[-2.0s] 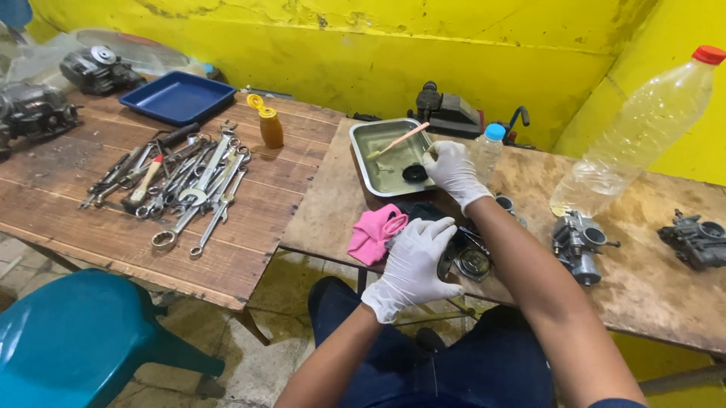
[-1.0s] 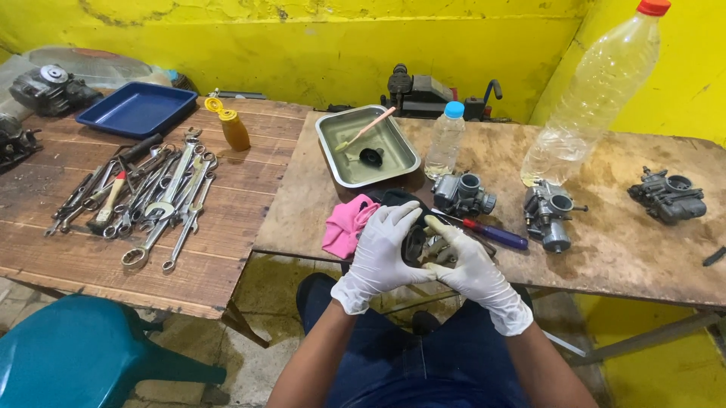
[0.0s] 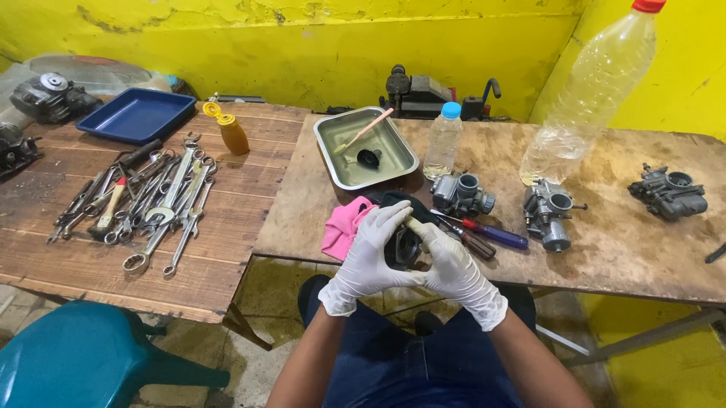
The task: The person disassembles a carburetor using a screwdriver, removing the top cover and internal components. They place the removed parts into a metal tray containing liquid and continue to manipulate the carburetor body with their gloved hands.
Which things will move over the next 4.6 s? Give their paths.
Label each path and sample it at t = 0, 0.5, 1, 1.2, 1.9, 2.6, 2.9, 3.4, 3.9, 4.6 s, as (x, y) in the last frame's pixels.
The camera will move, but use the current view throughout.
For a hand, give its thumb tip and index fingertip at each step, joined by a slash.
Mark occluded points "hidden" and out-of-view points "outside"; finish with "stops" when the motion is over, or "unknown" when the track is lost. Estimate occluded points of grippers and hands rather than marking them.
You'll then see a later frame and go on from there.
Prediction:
grey metal carburetor body: (403, 246) (394, 242) (396, 234) (394, 224) (386, 216) (377, 231) (375, 233) (389, 238) (405, 228) (394, 238)
left hand: (427, 288)/(412, 211) (409, 275)/(387, 190) (325, 221)/(346, 185) (319, 222)/(350, 190) (371, 233)/(364, 193) (375, 255)/(366, 191) (377, 259)/(371, 197) (397, 267)/(389, 206) (392, 267)/(382, 201) (398, 278)/(391, 206)
right hand: (390, 282)/(399, 211) (391, 269)/(404, 221) (405, 267)/(420, 211) (399, 260)/(419, 202) (414, 220)/(398, 226) (384, 258)/(388, 213) (383, 262)/(393, 215) (409, 255)/(412, 239) (428, 237)/(432, 227) (422, 238)/(415, 221)

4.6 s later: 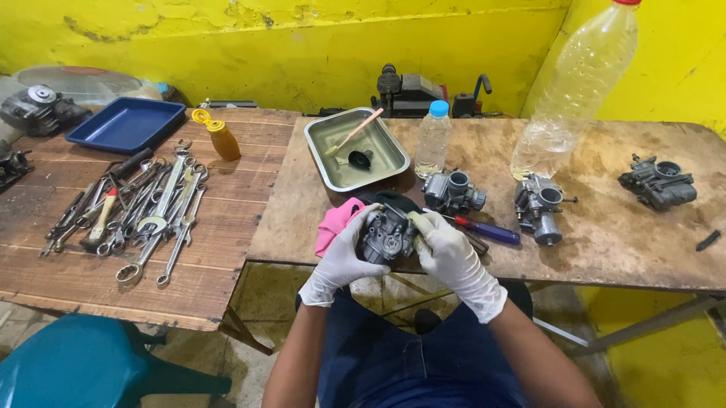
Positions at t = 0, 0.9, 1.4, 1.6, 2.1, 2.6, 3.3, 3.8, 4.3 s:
blue and red handled screwdriver: (482, 229) (482, 229) (469, 225) (469, 226) (485, 216) (420, 267) (401, 269) (390, 268) (337, 228)
left hand: (392, 276)/(382, 205) (398, 267)/(379, 201) (399, 270)/(381, 202) (398, 272)/(382, 201) (397, 273)/(383, 202) (390, 264)/(383, 204) (387, 270)/(382, 204) (391, 267)/(383, 205) (392, 260)/(381, 203)
right hand: (415, 236)/(406, 219) (474, 242)/(481, 223) (496, 243)/(485, 220) (488, 240)/(483, 220) (521, 214)/(548, 206) (463, 278)/(483, 269) (443, 284)/(464, 274) (431, 283)/(449, 273) (400, 283)/(391, 280)

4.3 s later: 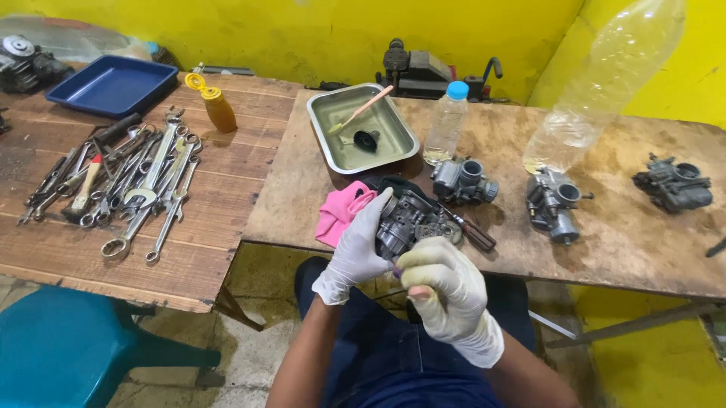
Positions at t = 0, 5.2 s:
left hand: (397, 253)/(389, 192) (402, 219)/(393, 202)

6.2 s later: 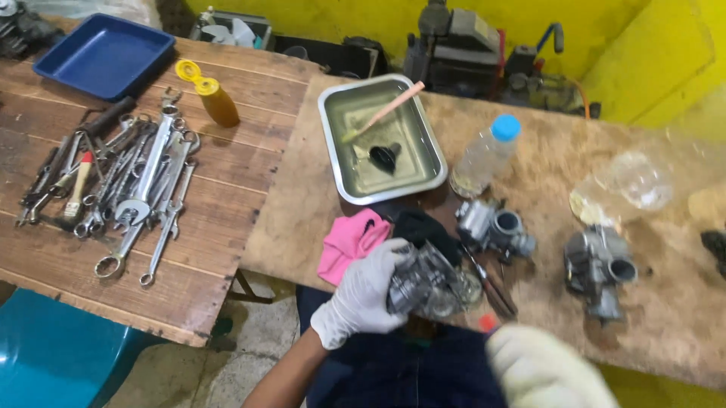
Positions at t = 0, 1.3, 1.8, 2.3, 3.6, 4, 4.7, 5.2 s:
grey metal carburetor body: (422, 281) (418, 286) (419, 287) (419, 290) (403, 286) (401, 286) (404, 277) (414, 279)
blue and red handled screwdriver: (490, 325) (527, 302) (530, 315) stops
brown handled screwdriver: (493, 289) (493, 289) (493, 289) (493, 289) (506, 314) (513, 317) (549, 323) (487, 253)
left hand: (411, 303)/(409, 257) (403, 321)/(406, 269) (403, 321)/(408, 268) (408, 322)/(413, 266) (391, 313)/(389, 262) (389, 308)/(394, 255) (391, 301)/(409, 234) (404, 302)/(433, 239)
right hand: (520, 401)/outside (505, 312)/(506, 300) (487, 316)/(508, 300) (490, 312)/(507, 302) (502, 327)/(520, 322) (511, 332)/(528, 323) (577, 345)/(606, 333) (503, 259)/(526, 238)

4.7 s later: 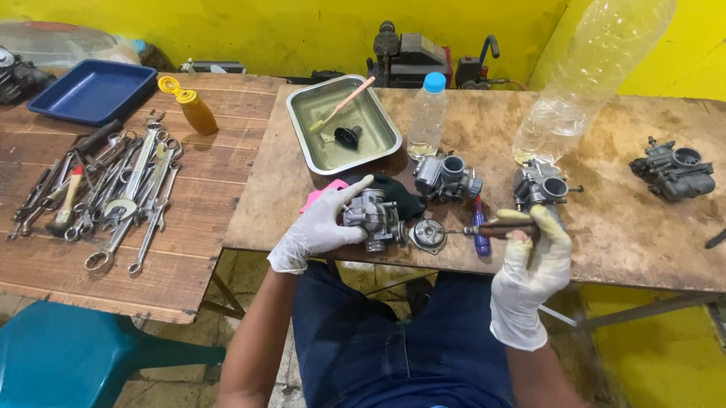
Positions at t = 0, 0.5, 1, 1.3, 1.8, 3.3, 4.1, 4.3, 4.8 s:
grey metal carburetor body: (373, 219) (380, 214) (377, 213) (379, 216) (383, 223) (381, 237) (383, 237) (384, 236) (376, 238)
brown handled screwdriver: (499, 229) (433, 167) (419, 160) (411, 167) (413, 172) (409, 177) (395, 178) (390, 187) hidden
left hand: (364, 241)/(373, 181) (374, 234)/(392, 178) (375, 233)/(392, 180) (377, 238)/(395, 184) (385, 242)/(393, 197) (383, 249)/(393, 214) (387, 248)/(396, 214) (385, 243)/(394, 209) (384, 240)/(388, 212)
right hand: (515, 227)/(535, 210) (439, 159)/(453, 139) (424, 155)/(438, 131) (413, 159)/(425, 135) (412, 164)/(423, 141) (406, 170)/(411, 147) (388, 167)/(377, 153) (395, 141)/(381, 155) (379, 146)/(371, 175)

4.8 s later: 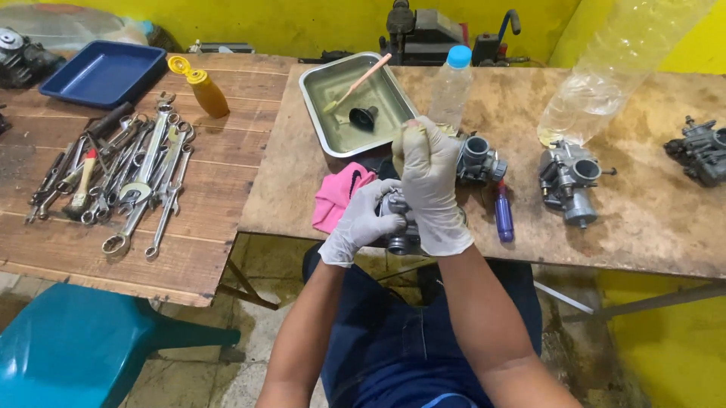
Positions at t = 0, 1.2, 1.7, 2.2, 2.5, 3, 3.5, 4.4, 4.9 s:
grey metal carburetor body: (398, 220) (404, 220) (404, 220) (404, 220) (404, 219) (405, 218) (408, 216) (406, 206) (407, 202)
left hand: (407, 223)/(411, 194) (404, 223)/(415, 192) (401, 222)/(413, 188) (402, 221)/(414, 188) (402, 219)/(413, 188) (402, 219)/(413, 188) (406, 231)/(418, 183) (406, 223)/(416, 180) (407, 216)/(416, 178)
right hand: (406, 120)/(396, 152) (463, 111)/(439, 151) (436, 96)/(429, 150) (456, 102)/(429, 148) (485, 104)/(456, 156) (432, 119)/(422, 130) (449, 140)/(439, 142) (451, 124)/(431, 150) (432, 125)/(419, 132)

